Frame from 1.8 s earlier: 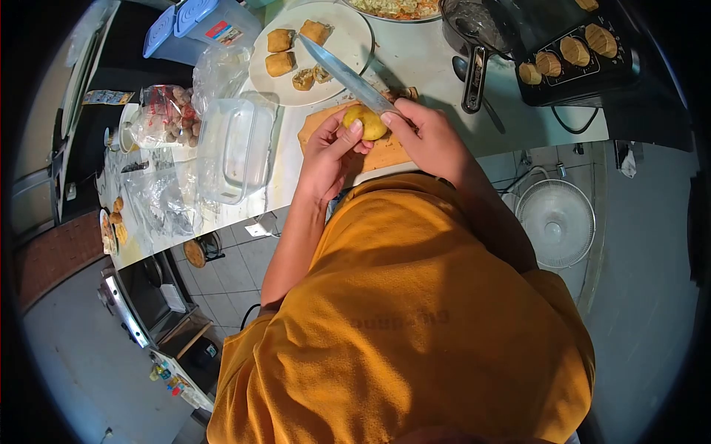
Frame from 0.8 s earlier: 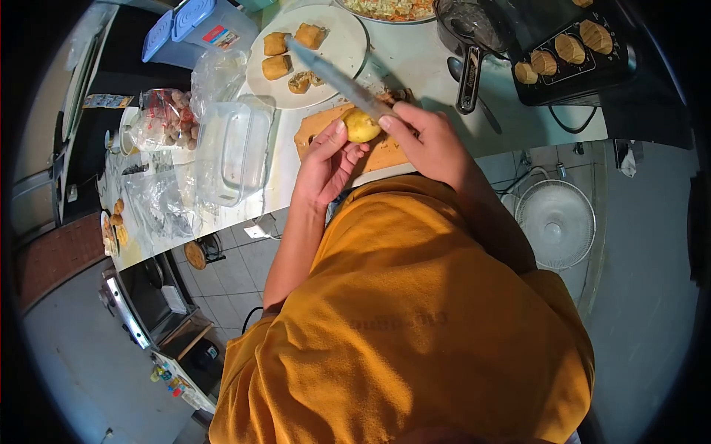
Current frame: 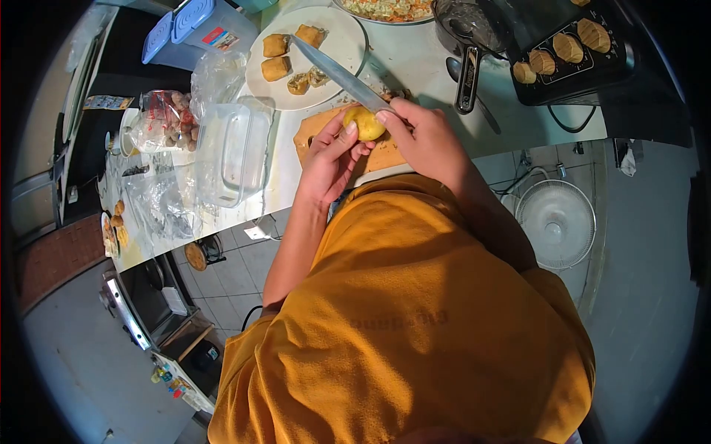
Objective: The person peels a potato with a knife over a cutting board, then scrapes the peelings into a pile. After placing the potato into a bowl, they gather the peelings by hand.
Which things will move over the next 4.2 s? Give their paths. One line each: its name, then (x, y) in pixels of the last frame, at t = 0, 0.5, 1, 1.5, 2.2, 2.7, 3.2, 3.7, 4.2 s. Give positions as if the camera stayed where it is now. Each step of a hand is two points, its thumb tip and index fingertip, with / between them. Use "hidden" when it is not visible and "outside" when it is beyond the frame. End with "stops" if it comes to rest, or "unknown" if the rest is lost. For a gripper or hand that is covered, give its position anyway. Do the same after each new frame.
yellow potato: (364, 123) (355, 124) (353, 125) (356, 126) (352, 130) (354, 136) (354, 139) (352, 126) (359, 126)
large steel kitchen knife: (364, 94) (351, 99) (357, 94) (366, 86) (346, 108) (348, 110) (344, 111) (358, 95) (362, 91)
left hand: (351, 126)/(362, 110) (345, 123)/(356, 110) (341, 127)/(352, 112) (346, 131)/(351, 112) (339, 127)/(346, 111) (343, 132)/(355, 123) (342, 131)/(356, 123) (353, 132)/(349, 105) (350, 128)/(353, 106)
right hand: (384, 117)/(393, 123) (380, 119)/(386, 124) (378, 116)/(384, 122) (377, 112)/(378, 115) (378, 127)/(388, 130) (375, 127)/(386, 129) (374, 133)/(385, 134) (377, 122)/(386, 129) (381, 118)/(386, 123)

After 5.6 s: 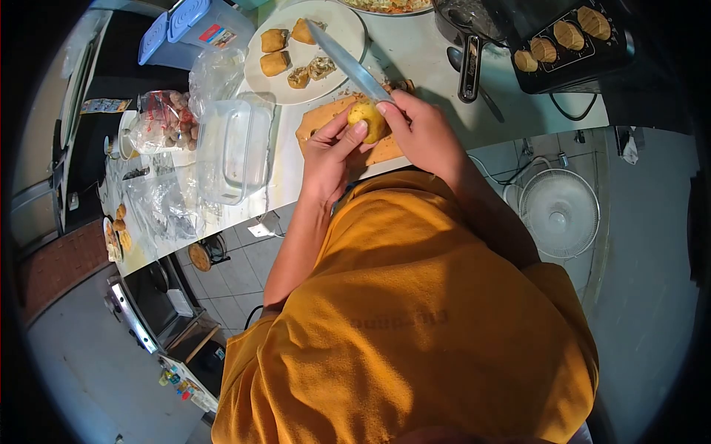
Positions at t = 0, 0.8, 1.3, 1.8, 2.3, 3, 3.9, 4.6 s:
yellow potato: (367, 122) (365, 122) (356, 126) (353, 121) (335, 129) (330, 139) hidden (332, 143)
large steel kitchen knife: (367, 83) (363, 83) (355, 90) (352, 91) (382, 77) (367, 96) (348, 117) (336, 123)
left hand: (362, 126)/(361, 107) (369, 134)/(358, 108) (366, 137)/(354, 113) (362, 134)/(354, 110) (345, 136)/(335, 119) (343, 154)/(324, 128) (337, 111)/(343, 127) (316, 115)/(324, 129)
right hand: (384, 106)/(387, 108) (377, 103)/(384, 106) (375, 111)/(385, 115) (374, 112)/(384, 120) (398, 101)/(407, 109) (383, 124)/(389, 114) (361, 116)/(361, 117) (384, 108)/(386, 99)

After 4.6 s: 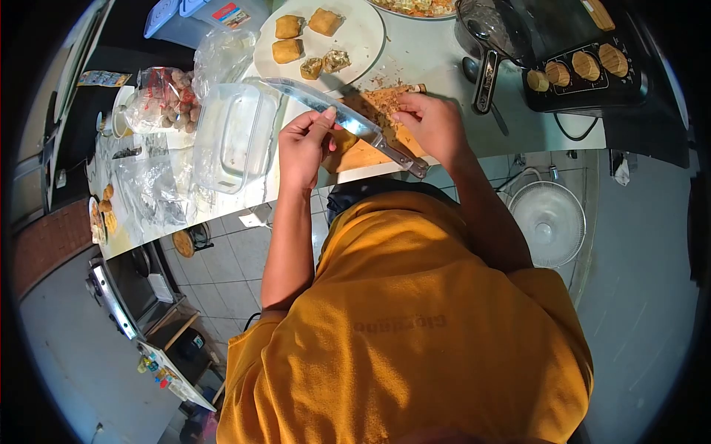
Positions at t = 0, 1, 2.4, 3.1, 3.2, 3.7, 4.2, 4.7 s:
yellow potato: (344, 139) (344, 139) (356, 124) (357, 113) (348, 114) (335, 125) (340, 123) (360, 117)
large steel kitchen knife: (350, 120) (350, 123) (375, 93) (389, 87) (402, 81) (410, 91) (410, 93) (378, 92)
left hand: (331, 110)/(337, 125) (331, 114)/(336, 131) (376, 145)/(354, 99) (377, 132)/(349, 93) (367, 133)/(341, 96) (353, 138)/(328, 108) (353, 136)/(337, 108) (359, 123)/(354, 92)
right hand: (398, 110)/(400, 102) (411, 112)/(409, 110) (401, 123)/(397, 118) (412, 111)/(411, 113) (420, 103)/(420, 106) (419, 109)/(439, 115) (424, 119)/(437, 118) (407, 116)/(407, 112)

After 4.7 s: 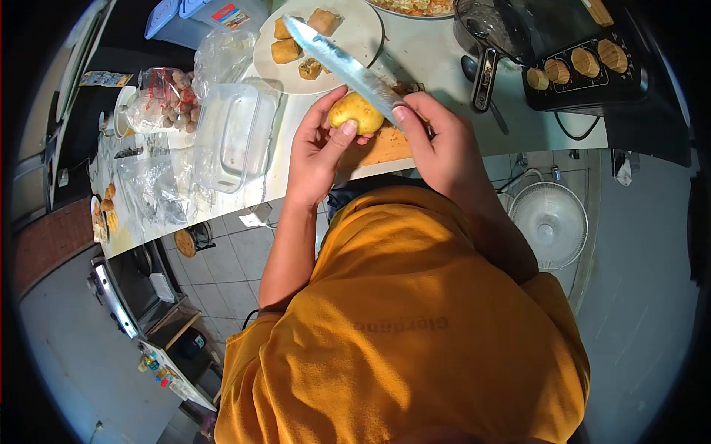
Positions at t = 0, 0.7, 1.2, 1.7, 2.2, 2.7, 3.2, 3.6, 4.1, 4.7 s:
yellow potato: (355, 115) (360, 113) (363, 110) (366, 109) (365, 114) (374, 117) (379, 119) (379, 121) (379, 118) (380, 113)
large steel kitchen knife: (373, 90) (373, 85) (376, 82) (380, 80) (382, 86) (401, 84) (414, 79) (417, 82) (413, 78) (411, 75)
left hand: (354, 121)/(350, 91) (371, 129)/(343, 90) (354, 122)/(349, 91) (370, 128)/(351, 87) (378, 138)/(347, 100) (379, 143)/(355, 100) (382, 143)/(362, 103) (388, 145)/(372, 99) (391, 142)/(372, 101) (391, 141)/(374, 92)
right hand: (403, 113)/(403, 110) (392, 111)/(392, 114) (396, 107)/(397, 115) (396, 106)/(396, 117) (392, 106)/(389, 124) (393, 108)/(397, 113) (398, 114)/(403, 109) (395, 121)/(402, 101) (396, 121)/(401, 105) (394, 119)/(397, 99)

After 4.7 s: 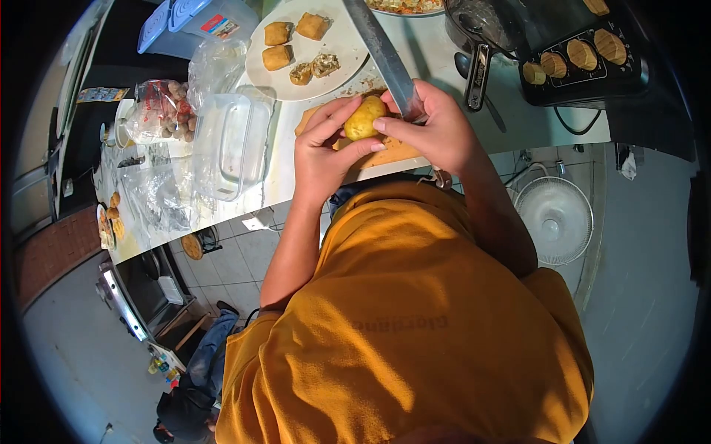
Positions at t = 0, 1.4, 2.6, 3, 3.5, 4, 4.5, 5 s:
large steel kitchen knife: (397, 78) (394, 66) (388, 70) (386, 74) (388, 77) (379, 81) stops
left hand: (379, 146)/(360, 98) (362, 133)/(347, 91) (370, 143)/(354, 92) (376, 146)/(356, 95) (373, 150)/(357, 97) (358, 141)/(344, 95) (360, 144)/(345, 100) (362, 144)/(348, 100)

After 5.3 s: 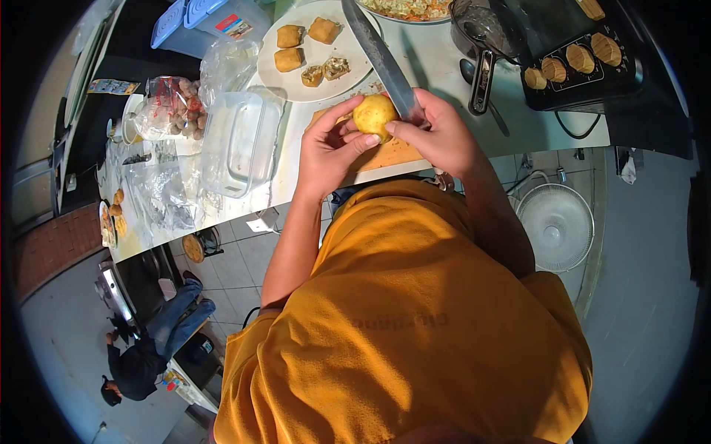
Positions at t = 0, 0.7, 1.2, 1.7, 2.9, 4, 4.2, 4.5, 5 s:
yellow potato: (375, 117) (379, 117) (379, 120) (380, 129) (374, 130) (374, 118) (373, 117) (374, 117) (347, 110)
left hand: (375, 139)/(362, 98) (376, 131)/(365, 96) (377, 133)/(367, 100) (376, 137)/(370, 109) (374, 142)/(365, 109) (376, 136)/(363, 99) (373, 134)/(360, 96) (372, 133)/(360, 96) (329, 112)/(334, 91)
right hand: (390, 126)/(386, 110) (392, 120)/(399, 119) (396, 120)/(401, 114) (396, 126)/(409, 124) (391, 134)/(390, 119) (394, 126)/(388, 102) (394, 125)/(388, 101) (398, 117)/(392, 99) (404, 120)/(415, 106)

